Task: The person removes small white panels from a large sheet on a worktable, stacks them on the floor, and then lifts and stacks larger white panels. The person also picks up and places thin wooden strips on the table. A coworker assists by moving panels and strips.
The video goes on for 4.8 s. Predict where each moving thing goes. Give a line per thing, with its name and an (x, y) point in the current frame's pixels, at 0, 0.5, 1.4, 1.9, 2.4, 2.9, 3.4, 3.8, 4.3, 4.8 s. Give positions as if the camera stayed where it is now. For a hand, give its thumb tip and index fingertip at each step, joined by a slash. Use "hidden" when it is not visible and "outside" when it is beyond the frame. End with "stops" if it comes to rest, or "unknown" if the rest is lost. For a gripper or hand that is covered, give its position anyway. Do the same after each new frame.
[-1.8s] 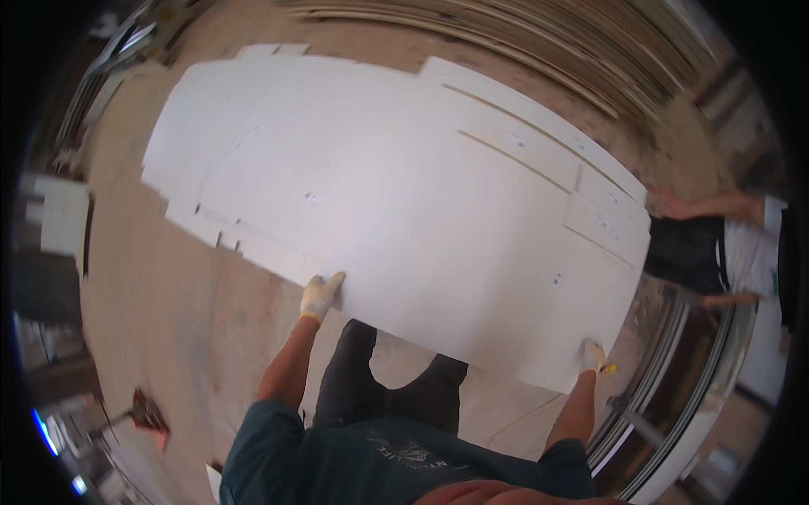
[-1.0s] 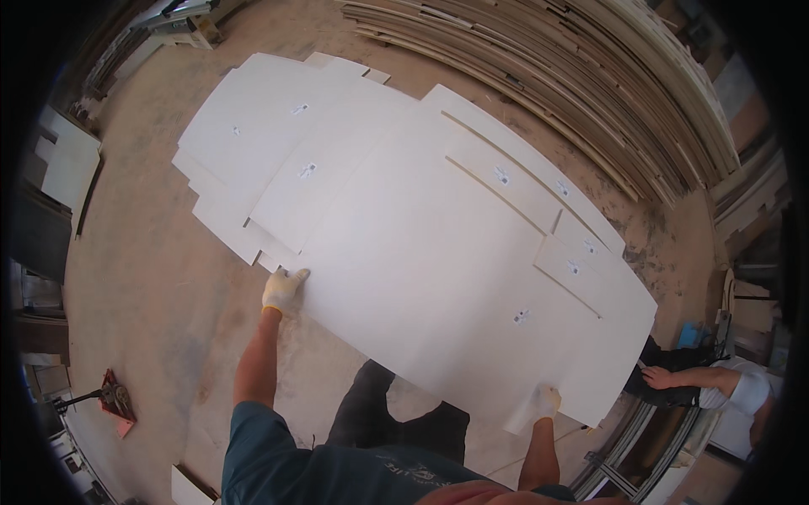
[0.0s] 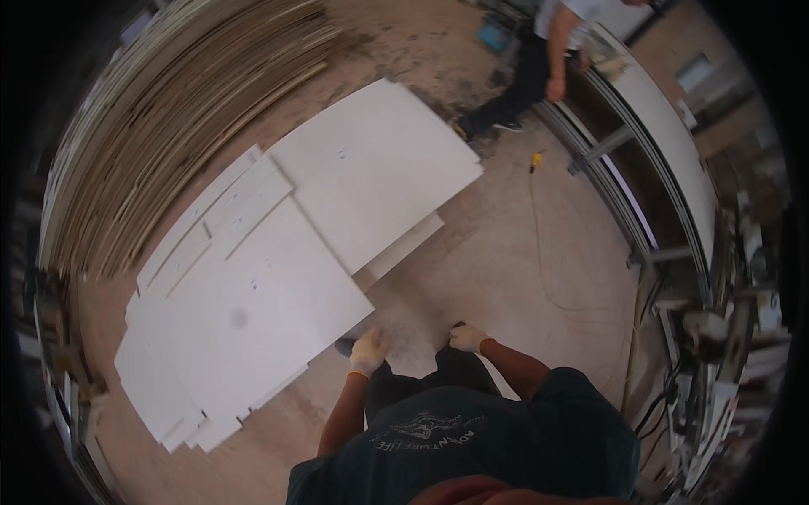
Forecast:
thin offcut strip with square end: hidden hidden (601, 64) (601, 64) (601, 64) (601, 64) (604, 64) (577, 58) (569, 54) (569, 54)
left hand: (384, 343)/(378, 335) (417, 287)/(411, 292) (555, 165)/(548, 166) (511, 174)/(504, 180) (622, 147)/(616, 148) (587, 122)/(580, 121) (594, 69)/(589, 65) (576, 55)/(572, 55) (633, 95)/(633, 94) (634, 99)/(635, 97)
right hand: (452, 341)/(454, 337) (555, 297)/(550, 299) (606, 248)/(601, 248) (610, 228)/(605, 230) (645, 183)/(641, 188) (647, 129)/(643, 124) (646, 139)/(648, 139) (649, 114)/(649, 112) (642, 81)/(643, 82) (642, 78)/(646, 82)

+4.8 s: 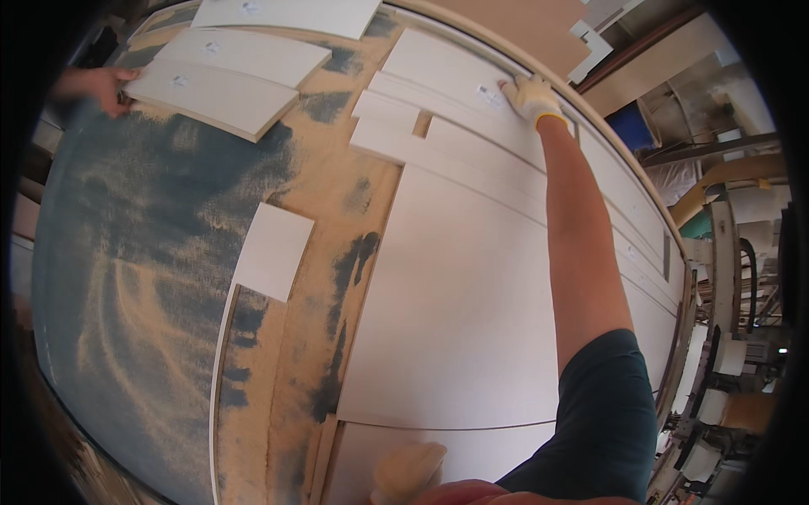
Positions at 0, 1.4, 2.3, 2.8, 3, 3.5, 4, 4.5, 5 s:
medium white panel: (468, 83) (474, 411) (473, 408) (496, 384) (487, 451) outside outside outside outside
long white panel: (626, 196) (626, 196) (623, 206) (663, 408) (658, 464) outside outside outside outside
left hand: (438, 459)/(443, 450) (495, 443)/(482, 422) (505, 438)/(492, 425) (515, 417)/(502, 404) (491, 488)/(483, 469) outside outside outside outside
right hand: (502, 81)/(522, 80) (625, 252)/(623, 246) (646, 211)/(645, 195) (664, 416)/(668, 412) (645, 468)/(645, 463) outside outside outside outside

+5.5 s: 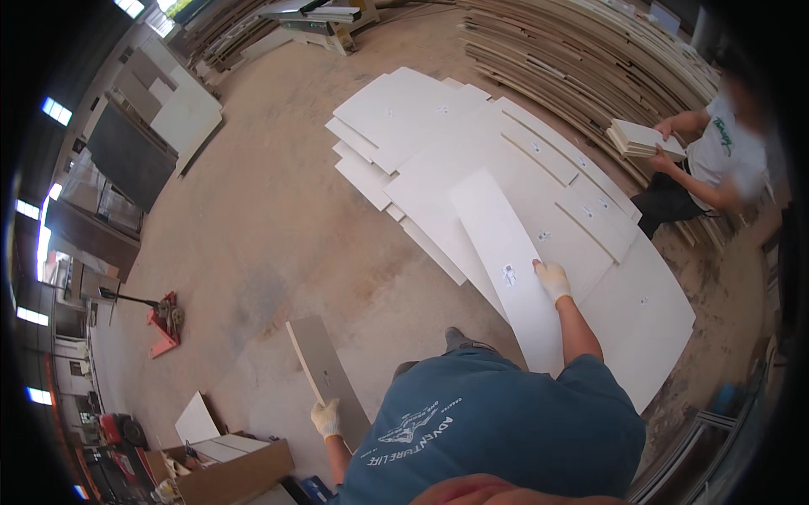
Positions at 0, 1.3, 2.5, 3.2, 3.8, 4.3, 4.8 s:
medium white panel: (329, 379) (439, 133) stops
long white panel: (508, 271) (441, 206) (410, 119) stops
small white panel: (592, 223) (592, 223) (592, 223) (592, 223) (599, 234) (595, 303) (614, 305)
left hand: (334, 399)/(329, 398) (427, 126)/(423, 132) (394, 123)/(391, 116) (558, 234)/(572, 205) (581, 235)/(588, 211) (583, 318)/(577, 295) (572, 284)/(566, 265)
right hand: (534, 263)/(539, 274) (447, 201)/(441, 216) (297, 320)/(295, 324) (376, 411)/(373, 407) (454, 436)/(450, 432) (518, 438)/(511, 437) (619, 309)/(621, 309)

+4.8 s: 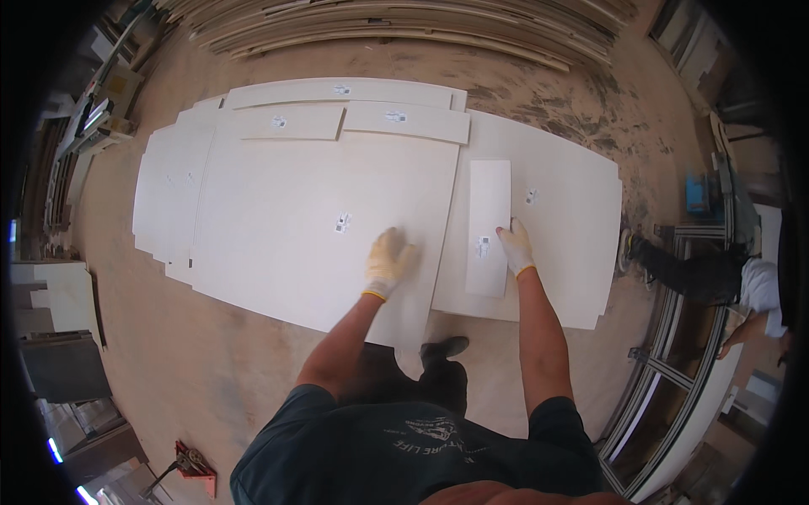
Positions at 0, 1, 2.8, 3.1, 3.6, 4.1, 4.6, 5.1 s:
small white panel: (488, 229) (404, 200) hidden hidden hidden hidden hidden hidden
small white panel: (404, 121) (324, 187) (463, 225) stops
small white panel: (288, 122) (288, 122) (186, 263) (163, 243) (156, 218) (171, 201) (174, 192) (196, 183)
long narrow white board: (341, 91) (341, 91) (357, 326) (227, 278) (190, 190) (182, 188) stops
left hand: (413, 247)/(393, 228) (332, 192)/(326, 189) (170, 260)/(184, 253) (144, 236)/(157, 231) (142, 210)/(154, 208) (154, 192)/(165, 195) (158, 185)/(166, 189) (168, 194)/(172, 190)
right hand: (499, 229)/(504, 222) (378, 227)/(364, 191) (332, 403)/(349, 385) (215, 316)/(229, 305) (178, 203)/(186, 192) (175, 222)/(177, 205) (189, 335)/(200, 330) (212, 377)/(221, 377)

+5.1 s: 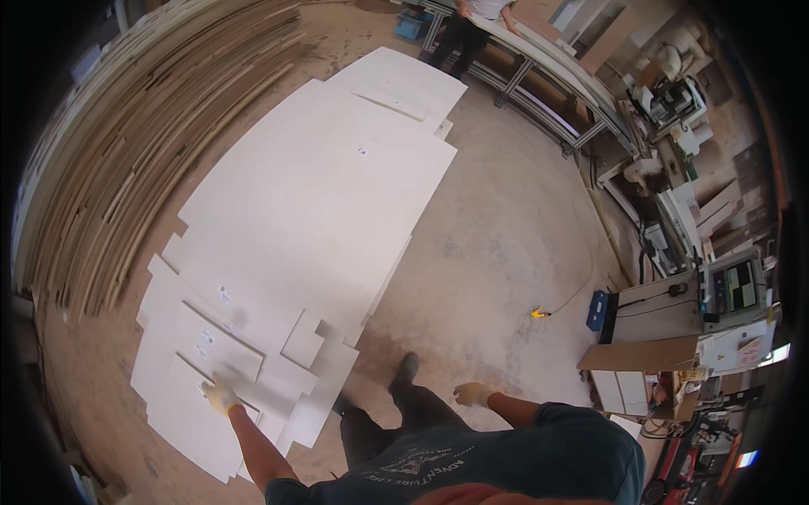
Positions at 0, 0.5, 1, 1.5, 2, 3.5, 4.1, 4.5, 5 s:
large long white panel: hidden hidden hidden hidden hidden (579, 63) (587, 69) (588, 71) (593, 85)
left hand: (215, 368)/(213, 370) (240, 341)/(219, 345) (243, 359)/(228, 361) (416, 338)/(408, 344) (469, 240)/(460, 240) (553, 75)/(552, 76) (556, 62)/(550, 59) (555, 63)/(550, 58) (558, 62)/(556, 67)
right hand: (458, 401)/(457, 395) (531, 401)/(528, 399) (517, 373)/(515, 376) (529, 354)/(530, 356) (565, 244)/(561, 246) (598, 122)/(596, 123) (609, 111)/(612, 114) (613, 114)/(614, 120) (616, 110)/(611, 114)

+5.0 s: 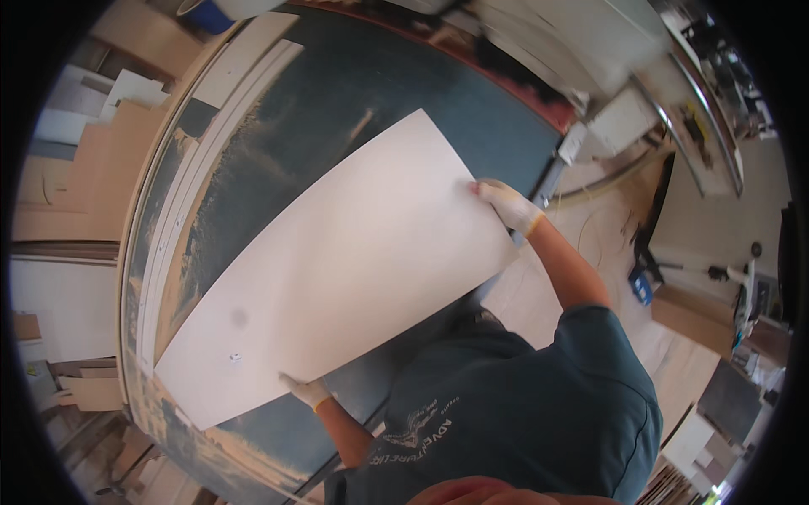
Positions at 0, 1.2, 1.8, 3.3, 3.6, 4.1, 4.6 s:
large long white panel: (341, 265) (473, 406) (509, 454) (344, 405) (335, 388) (335, 383) (354, 379)
left hand: (279, 374)/(284, 357) (444, 479)/(437, 447) (532, 493)/(527, 480) (348, 386)/(323, 390) (350, 386)/(327, 388) (349, 386)/(325, 388) (342, 381)/(320, 381)
right hand: (470, 183)/(464, 192) (593, 397)/(581, 399) (593, 429)/(582, 426) (556, 252)/(549, 252) (568, 255)/(566, 261) (569, 258)/(566, 264) (557, 258)/(553, 257)

